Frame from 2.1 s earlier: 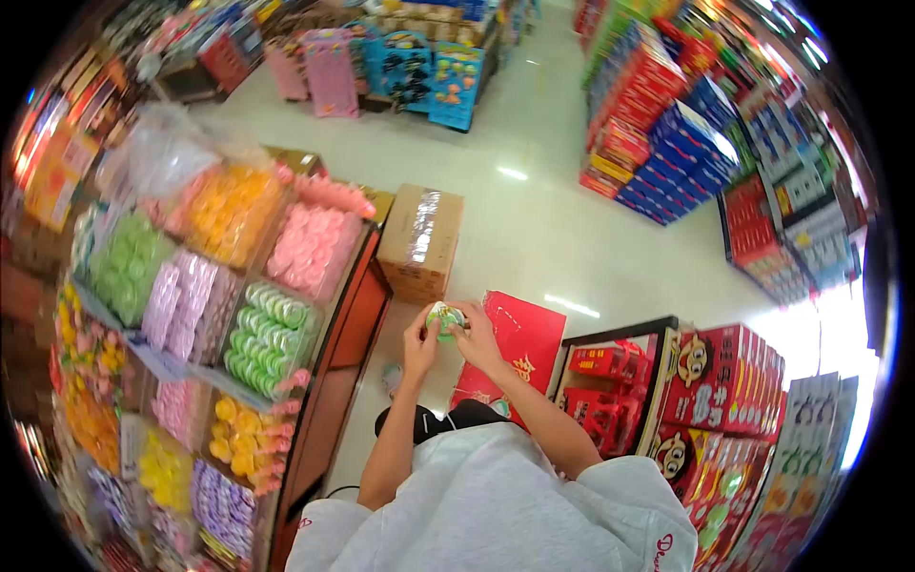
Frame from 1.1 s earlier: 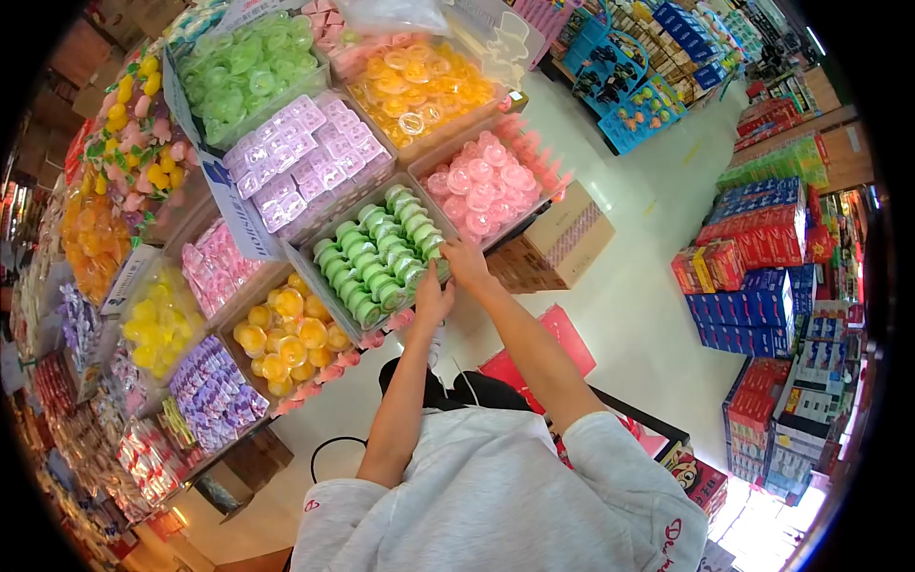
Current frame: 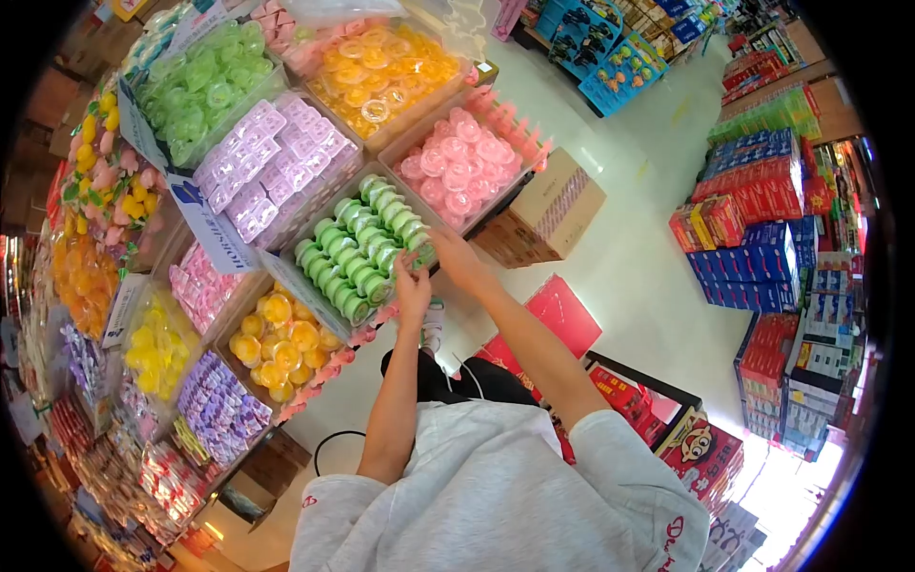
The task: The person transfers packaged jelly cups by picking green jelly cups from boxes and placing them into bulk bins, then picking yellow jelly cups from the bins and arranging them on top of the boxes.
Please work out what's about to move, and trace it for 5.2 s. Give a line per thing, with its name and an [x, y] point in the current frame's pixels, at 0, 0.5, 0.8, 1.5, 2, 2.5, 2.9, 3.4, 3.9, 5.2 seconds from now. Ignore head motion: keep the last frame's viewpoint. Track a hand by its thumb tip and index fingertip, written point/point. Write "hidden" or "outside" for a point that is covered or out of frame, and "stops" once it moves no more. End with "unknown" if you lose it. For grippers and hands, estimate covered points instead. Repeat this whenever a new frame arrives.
green jelly cup: hidden hidden [662, 552] [662, 552] [662, 552] [664, 546] [667, 532] [669, 458] [659, 399] [498, 256]
left hand: [424, 268]/[408, 251] [532, 282]/[532, 278] [614, 362]/[614, 358] [641, 505]/[642, 501] [661, 551]/[666, 547] [669, 547]/[671, 543] [671, 533]/[672, 529] [677, 458]/[671, 456] [661, 398]/[663, 386] [498, 268]/[487, 246]
right hand: [437, 251]/[428, 235] [561, 360]/[561, 357] [603, 403]/[604, 397] [627, 532]/[629, 530] [655, 560]/[651, 568] [660, 550]/[665, 556] [657, 540]/[670, 541] [668, 470]/[678, 464] [664, 415]/[676, 403] [510, 263]/[520, 250]

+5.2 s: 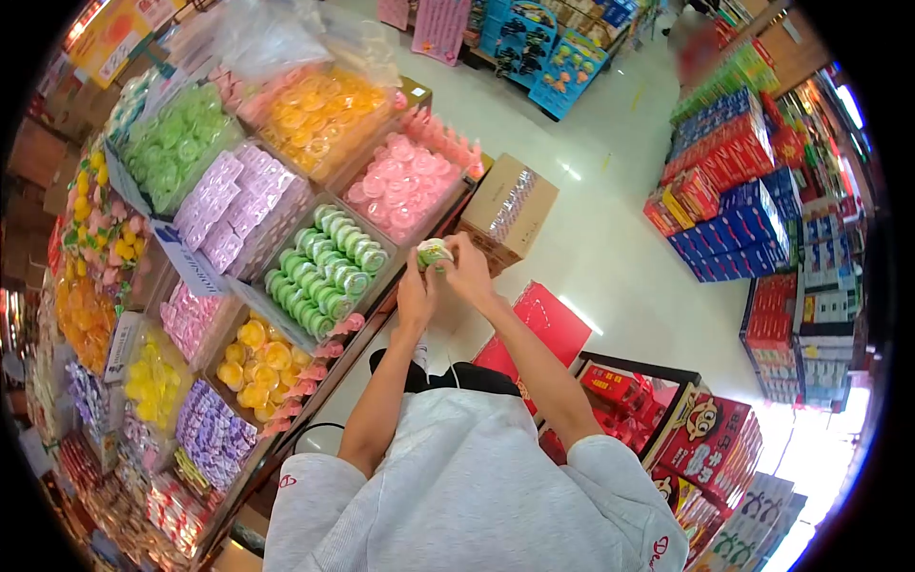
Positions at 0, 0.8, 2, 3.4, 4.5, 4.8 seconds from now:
green jelly cup: [433, 256] [365, 259] [283, 246] hidden hidden hidden
left hand: [433, 266]/[421, 248] [367, 267]/[364, 260] [302, 256]/[275, 253] [504, 286]/[505, 272] [658, 477]/[665, 474] [675, 533]/[679, 532]
right hand: [444, 260]/[451, 246] [388, 257]/[370, 251] [296, 236]/[292, 236] [509, 320]/[508, 309] [649, 492]/[658, 488] [665, 547]/[669, 550]

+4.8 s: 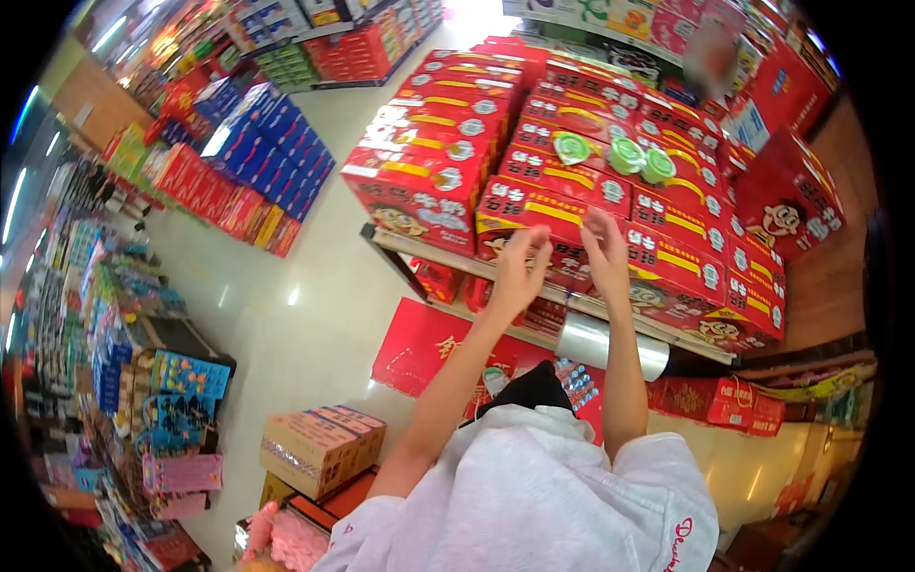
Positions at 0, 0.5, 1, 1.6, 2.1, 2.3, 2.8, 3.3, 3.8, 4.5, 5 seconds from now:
green jelly cup: [572, 147] [569, 150] [521, 232] [371, 396] [322, 491] [320, 530] outside outside stops
left hand: [547, 246]/[546, 232] [564, 168]/[563, 152] [504, 237]/[496, 219] [364, 403]/[358, 392] [319, 501]/[311, 495] [321, 538]/[312, 535] outside outside outside outside outside
right hand: [584, 231]/[591, 212] [564, 155]/[579, 136] [532, 229]/[536, 220] [371, 387]/[374, 382] [330, 483]/[325, 476] [324, 523]/[319, 517] outside outside outside outside outside

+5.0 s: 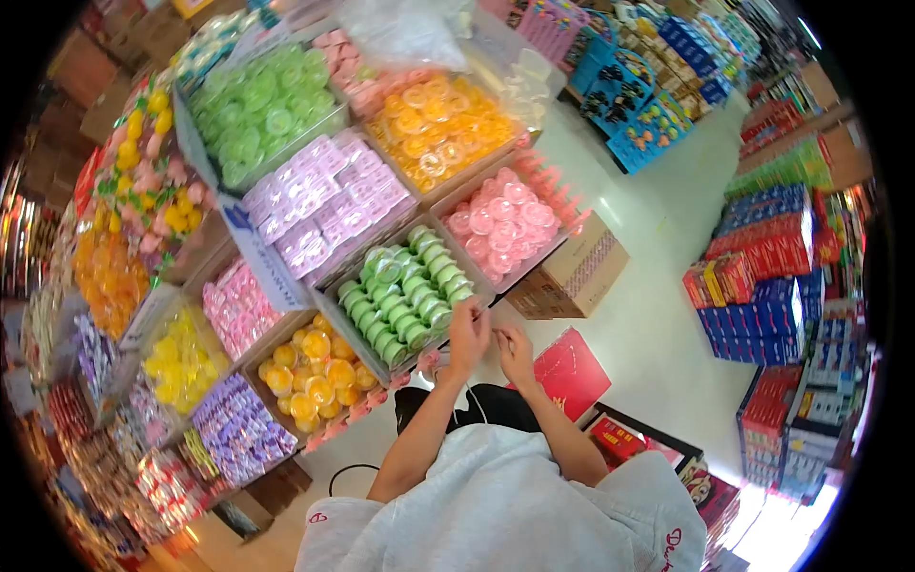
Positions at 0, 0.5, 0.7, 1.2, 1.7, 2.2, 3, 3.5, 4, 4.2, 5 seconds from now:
green jelly cup: outside outside outside outside outside outside outside [663, 509] [653, 438] [625, 404] [411, 293]
left hand: [485, 312]/[478, 298] [581, 373]/[583, 363] [608, 409]/[612, 403] [632, 491]/[637, 487] outside outside outside [665, 501]/[668, 495] [645, 434]/[647, 422] [617, 400]/[617, 384] [420, 306]/[393, 290]
right hand: [500, 335]/[497, 330] [573, 381]/[575, 371] [599, 413]/[604, 402] [639, 505]/[644, 499] outside outside outside [659, 515]/[668, 508] [650, 444]/[662, 431] [624, 407]/[634, 392] [425, 286]/[420, 274]

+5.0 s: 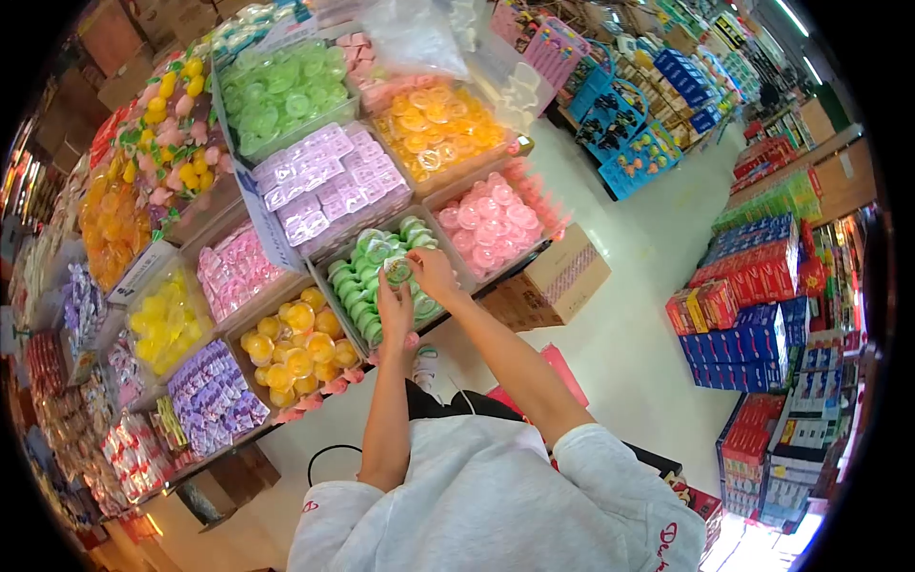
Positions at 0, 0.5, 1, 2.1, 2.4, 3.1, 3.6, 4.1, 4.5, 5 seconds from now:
green jelly cup: outside outside outside outside outside outside outside outside [629, 538] [630, 467]
left hand: [405, 286]/[381, 268] [395, 281]/[368, 260] [399, 277]/[371, 263] [622, 474]/[626, 465] [631, 526]/[636, 521] outside outside outside [638, 534]/[640, 532] [634, 465]/[638, 456]
right hand: [411, 266]/[408, 255] [395, 276]/[399, 255] [436, 293]/[435, 288] [615, 488]/[616, 483] [615, 546]/[617, 541] outside outside outside [630, 547]/[637, 544] [631, 476]/[645, 466]

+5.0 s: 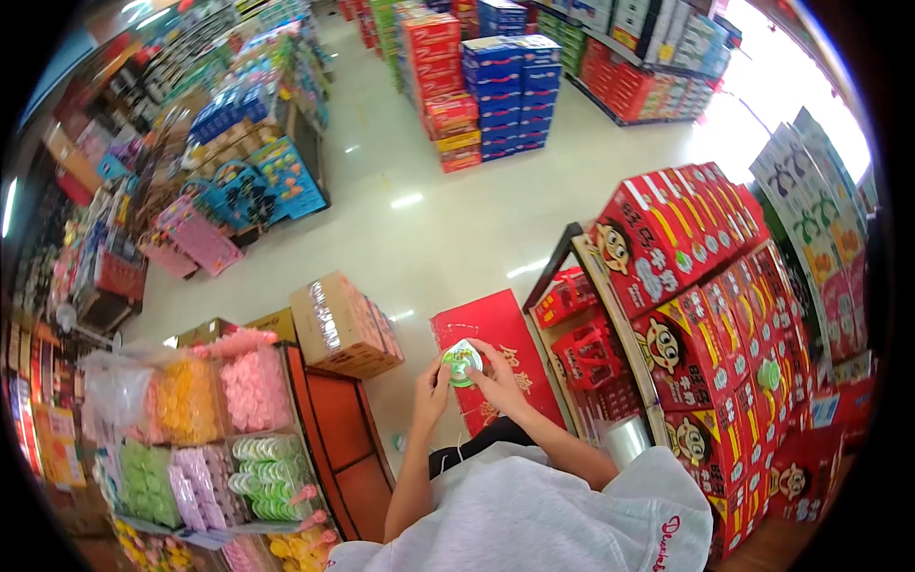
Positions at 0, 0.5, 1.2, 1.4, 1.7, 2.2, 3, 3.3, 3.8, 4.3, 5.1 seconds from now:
green jelly cup: [462, 363] [340, 398] [261, 442] [262, 461] [256, 482] [261, 483] hidden hidden hidden hidden hidden
left hand: [448, 367]/[449, 352] [328, 407]/[329, 392] [264, 456]/[255, 449] [266, 469]/[258, 469] [254, 483]/[260, 489] [254, 481]/[257, 492] [251, 456]/[237, 481] [296, 403]/[272, 404] [446, 369]/[436, 354] [592, 375]/[593, 359] [748, 375]/[752, 363]
right hand: [466, 371]/[467, 344] [345, 403]/[336, 383] [264, 441]/[256, 431] [261, 456]/[254, 450] [252, 476]/[249, 475] [261, 474]/[254, 473] [290, 446]/[288, 444] [339, 411]/[336, 411] [465, 379]/[458, 374] [617, 379]/[614, 373] [767, 369]/[787, 374]

